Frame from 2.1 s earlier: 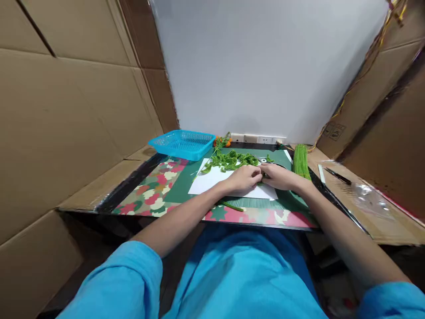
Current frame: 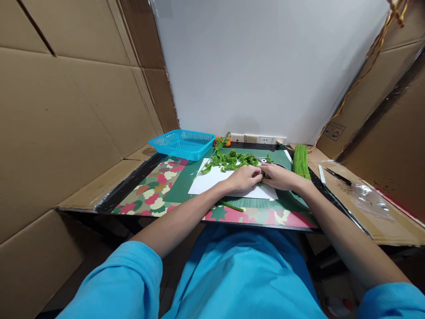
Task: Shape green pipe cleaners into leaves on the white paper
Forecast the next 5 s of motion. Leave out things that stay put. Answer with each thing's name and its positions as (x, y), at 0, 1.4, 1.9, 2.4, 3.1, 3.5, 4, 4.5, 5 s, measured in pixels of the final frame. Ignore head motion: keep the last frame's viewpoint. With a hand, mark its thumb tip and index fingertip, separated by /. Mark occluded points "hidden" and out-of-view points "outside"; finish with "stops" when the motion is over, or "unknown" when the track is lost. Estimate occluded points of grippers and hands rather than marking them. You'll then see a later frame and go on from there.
right hand: (263, 178)/(260, 180) (262, 179)/(259, 180) (262, 178)/(260, 180) (262, 179)/(259, 180) (261, 177)/(259, 179) (261, 176)/(259, 180) (261, 174)/(250, 161) stops

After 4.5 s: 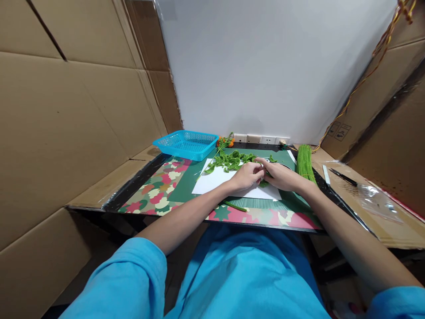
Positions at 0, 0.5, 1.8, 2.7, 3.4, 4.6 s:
right hand: (264, 174)/(253, 161) (264, 175)/(252, 164) (265, 178)/(263, 179) stops

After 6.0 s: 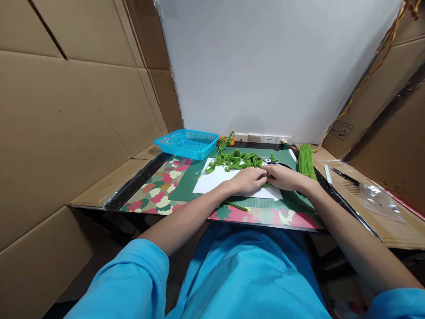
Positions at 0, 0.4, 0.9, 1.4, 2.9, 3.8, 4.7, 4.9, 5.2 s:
left hand: (267, 179)/(262, 186) (266, 179)/(262, 186) (266, 179)/(262, 186) (266, 179)/(263, 186) (267, 180)/(263, 186) (267, 180)/(263, 186) (265, 173)/(265, 178) (268, 172)/(268, 174) (266, 172)/(266, 172)
right hand: (266, 178)/(264, 180) (266, 178)/(265, 180) (267, 178)/(266, 180) (267, 178)/(266, 180) (267, 178)/(266, 180) (266, 178)/(265, 180) (266, 176)/(256, 156) (265, 174)/(257, 152) (266, 173)/(258, 148)

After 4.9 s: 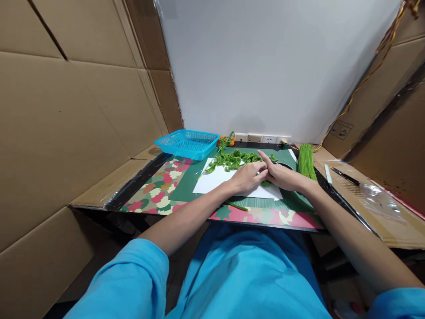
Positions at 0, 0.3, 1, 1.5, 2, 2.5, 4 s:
green pipe cleaner leaf: (263, 173) (260, 172) (259, 169) (256, 167) stops
left hand: (268, 172)/(268, 174) (266, 172)/(266, 172) (268, 172)/(268, 173) (268, 167)/(265, 170) (268, 169)/(265, 171) (270, 166)/(264, 170) (253, 152)/(252, 159)
right hand: (265, 174)/(257, 152) (266, 173)/(258, 148) (264, 175)/(260, 144) (267, 174)/(260, 144) (270, 175)/(260, 143) (269, 173)/(260, 142) (262, 164)/(259, 163)

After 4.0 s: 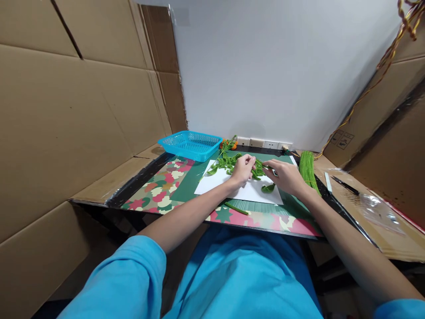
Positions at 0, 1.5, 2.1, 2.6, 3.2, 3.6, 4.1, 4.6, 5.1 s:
left hand: (255, 157)/(254, 164) (269, 175)/(268, 176) (270, 161)/(267, 166) (269, 162)/(268, 166) (274, 171)/(271, 177) (274, 170)/(270, 171) (269, 164)/(266, 167) (262, 159)/(261, 162) (261, 154)/(258, 160)
right hand: (264, 169)/(261, 167) (287, 154)/(281, 152) (275, 162)/(269, 150) (267, 169)/(259, 160) (274, 167)/(265, 157) (270, 166)/(262, 168) (265, 166)/(259, 160) (262, 169)/(258, 161) (263, 166)/(262, 163)

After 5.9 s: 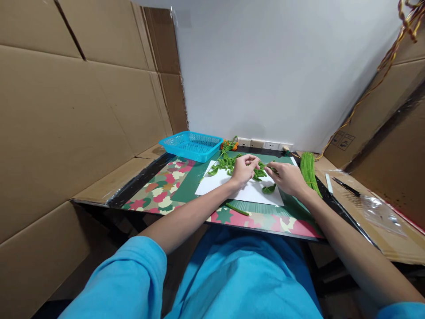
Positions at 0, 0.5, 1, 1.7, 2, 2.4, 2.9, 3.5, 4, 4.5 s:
left hand: (262, 157)/(260, 161) (259, 159)/(260, 163) (260, 159)/(259, 168) (259, 163)/(259, 171) (259, 163)/(259, 170) (261, 162)/(258, 170) (260, 163)/(258, 170) (258, 158)/(255, 165) stops

